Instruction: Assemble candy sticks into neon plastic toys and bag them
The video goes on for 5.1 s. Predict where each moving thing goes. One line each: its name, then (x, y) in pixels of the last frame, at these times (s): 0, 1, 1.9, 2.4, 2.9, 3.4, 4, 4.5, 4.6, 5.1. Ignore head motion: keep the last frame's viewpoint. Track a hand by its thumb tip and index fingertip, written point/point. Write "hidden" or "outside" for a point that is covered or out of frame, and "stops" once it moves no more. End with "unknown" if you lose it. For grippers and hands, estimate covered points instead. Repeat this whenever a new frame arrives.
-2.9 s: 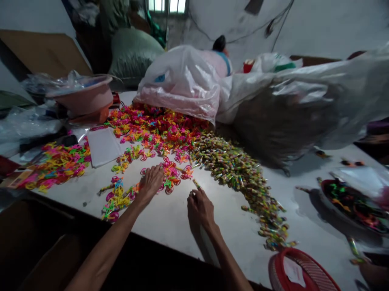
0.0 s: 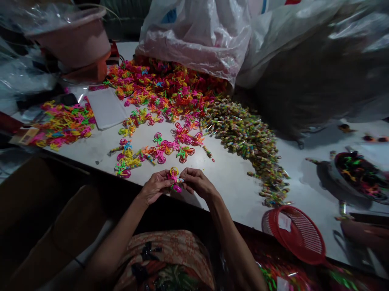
pink toy bicycle: (164, 149) (164, 149) (164, 149) (175, 155) (184, 170) (183, 175) (162, 161) hidden hidden hidden
pink toy bicycle: hidden hidden hidden hidden hidden hidden (171, 149) (174, 149) (175, 152) (180, 165)
striped candy stick: hidden hidden (197, 171) (193, 175) (184, 170) (182, 173) (164, 167) hidden hidden hidden
right hand: (179, 175)/(182, 180) (244, 151)/(246, 146) (194, 166)/(197, 166) (189, 169)/(194, 170) (185, 169)/(184, 170) (184, 173)/(182, 173) (182, 171)/(181, 166) (261, 185)/(255, 179) (266, 184)/(259, 180) (205, 171)/(203, 169)

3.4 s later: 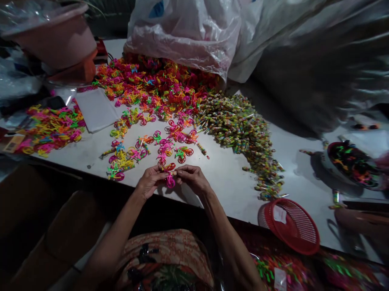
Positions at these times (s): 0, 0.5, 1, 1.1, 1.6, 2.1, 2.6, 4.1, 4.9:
pink toy bicycle: (170, 176) (149, 162) hidden hidden hidden hidden hidden hidden hidden
pink toy bicycle: hidden (164, 148) (167, 148) (168, 151) (174, 164) (171, 163) (164, 167) hidden hidden
striped candy stick: (175, 172) (158, 167) hidden hidden hidden hidden hidden hidden hidden
striped candy stick: hidden hidden hidden hidden (199, 168) (180, 164) (184, 174) (176, 171) (176, 174)
left hand: (171, 175)/(168, 170) (152, 160)/(151, 155) (168, 153)/(163, 152) (171, 155)/(166, 153) (174, 164)/(169, 159) (173, 162)/(167, 160) (171, 165)/(168, 163) (172, 171)/(167, 168) (171, 175)/(168, 172)
right hand: (177, 173)/(176, 172) (176, 170)/(175, 165) (256, 179)/(250, 173) (261, 177)/(254, 174) (199, 169)/(198, 166) (179, 166)/(182, 168) (183, 165)/(185, 170) (179, 170)/(177, 171) (178, 172)/(175, 173)

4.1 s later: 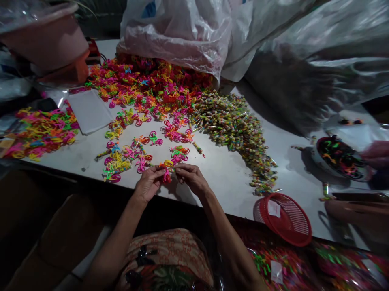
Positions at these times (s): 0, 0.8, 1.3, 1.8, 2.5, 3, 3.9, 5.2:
magenta toy bicycle: (176, 159) (176, 159) (176, 159) (176, 159) (168, 164) (173, 167) (175, 173) hidden
striped candy stick: (173, 170) (172, 173) (171, 175) (153, 166) hidden hidden hidden hidden
striped candy stick: hidden hidden hidden hidden hidden (209, 165) (181, 170) hidden
right hand: (175, 169)/(173, 170) (174, 171)/(172, 172) (174, 175)/(172, 177) (194, 172)/(194, 162) (254, 181)/(248, 180) (208, 167)/(207, 164) (182, 170)/(180, 171) (202, 168)/(201, 165)

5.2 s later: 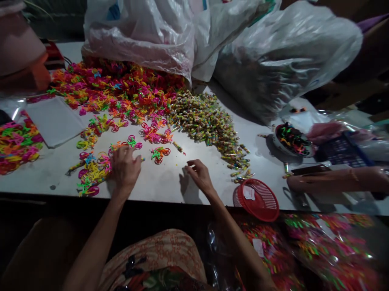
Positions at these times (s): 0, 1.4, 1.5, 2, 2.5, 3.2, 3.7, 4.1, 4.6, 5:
green toy bicycle with red wheels: (157, 154) (159, 172) (156, 171) (123, 153) hidden hidden hidden hidden hidden hidden
orange toy bicycle: (163, 150) (163, 150) (163, 150) (163, 150) (163, 159) (159, 170) (117, 146) hidden hidden hidden
toy bicycle with magenta and red wheels: hidden hidden hidden hidden hidden hidden hidden (150, 135) (157, 137) (163, 167)
striped candy stick: (178, 147) (165, 170) (162, 171) hidden hidden hidden hidden hidden hidden hidden
striped candy stick: hidden hidden hidden hidden (215, 159) (170, 168) hidden hidden hidden hidden
striped candy stick: hidden hidden hidden hidden hidden hidden (182, 168) (180, 167) (181, 163) (170, 167)
left hand: (143, 156)/(140, 150) (160, 171)/(158, 169) (158, 171)/(155, 170) (129, 158)/(122, 144) (162, 162)/(167, 158) (163, 168)/(157, 164) (115, 149)/(112, 145) (138, 137)/(141, 133) (161, 143)/(161, 140) (167, 168)/(164, 167)
right hand: (183, 165)/(182, 162) (164, 171)/(164, 169) (162, 171)/(162, 170) (212, 170)/(209, 163) (212, 161)/(209, 155) (174, 167)/(174, 167) (183, 166)/(184, 167) (182, 165)/(183, 167) (183, 163)/(183, 164) (173, 166)/(172, 165)

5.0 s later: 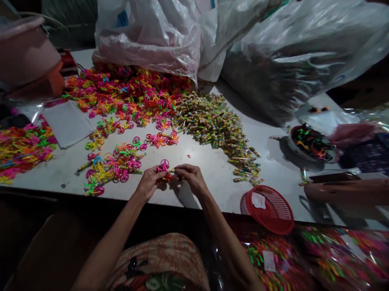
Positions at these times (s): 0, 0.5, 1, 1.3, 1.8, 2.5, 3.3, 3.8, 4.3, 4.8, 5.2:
toy bicycle with magenta and red wheels: (165, 170) (166, 173) (167, 177) (169, 175) (169, 178) (164, 178) hidden hidden hidden hidden hidden
pink toy bicycle with red wheels: hidden hidden hidden hidden hidden (158, 140) (161, 152) (163, 161) (166, 172) (162, 173) hidden
striped candy stick: (173, 171) (171, 173) (173, 176) (174, 175) (175, 178) (169, 180) hidden hidden hidden hidden hidden
striped candy stick: hidden hidden hidden hidden hidden hidden (222, 166) (174, 160) (172, 169) (172, 171) hidden
left hand: (169, 171)/(167, 170) (169, 175)/(168, 174) (171, 179)/(170, 178) (173, 177)/(169, 177) (172, 181)/(170, 178) (171, 179)/(167, 179) unknown
right hand: (175, 169)/(175, 169) (174, 176)/(175, 172) (176, 178)/(176, 175) (174, 179)/(173, 178) (177, 179)/(176, 176) (169, 181)/(167, 181) (219, 167)/(215, 165) (176, 160)/(175, 158) (172, 169)/(173, 169) (165, 173)/(169, 172) (193, 166)/(194, 165)

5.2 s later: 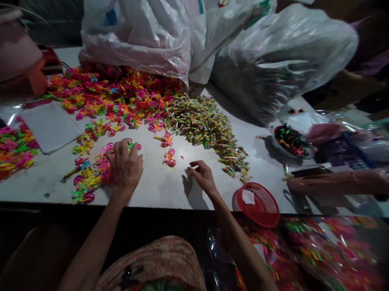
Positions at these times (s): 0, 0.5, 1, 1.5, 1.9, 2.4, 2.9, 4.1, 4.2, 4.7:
orange toy bicycle with pink wheels: (170, 158) (172, 165) (169, 168) (167, 174) (166, 177) (159, 178) (144, 171) (144, 161) stops
striped candy stick: hidden hidden (195, 160) (174, 172) (170, 176) (165, 178) (151, 179) (144, 171) stops
striped candy stick: hidden hidden hidden (181, 173) (177, 173) (174, 172) (174, 168) stops
left hand: (140, 155)/(139, 147) (166, 162)/(164, 156) (171, 166)/(168, 169) (170, 175)/(168, 172) (168, 178)/(166, 175) (164, 181)/(161, 178) (145, 171)/(142, 170) (141, 144)/(138, 145) (138, 142)/(139, 144) (142, 142)/(144, 142)
right hand: (187, 167)/(187, 165) (228, 171)/(226, 168) (194, 164)/(193, 164) (175, 175)/(175, 176) (172, 178)/(174, 181) (166, 175)/(169, 182) (168, 170)/(166, 168) (174, 163)/(174, 164) stops

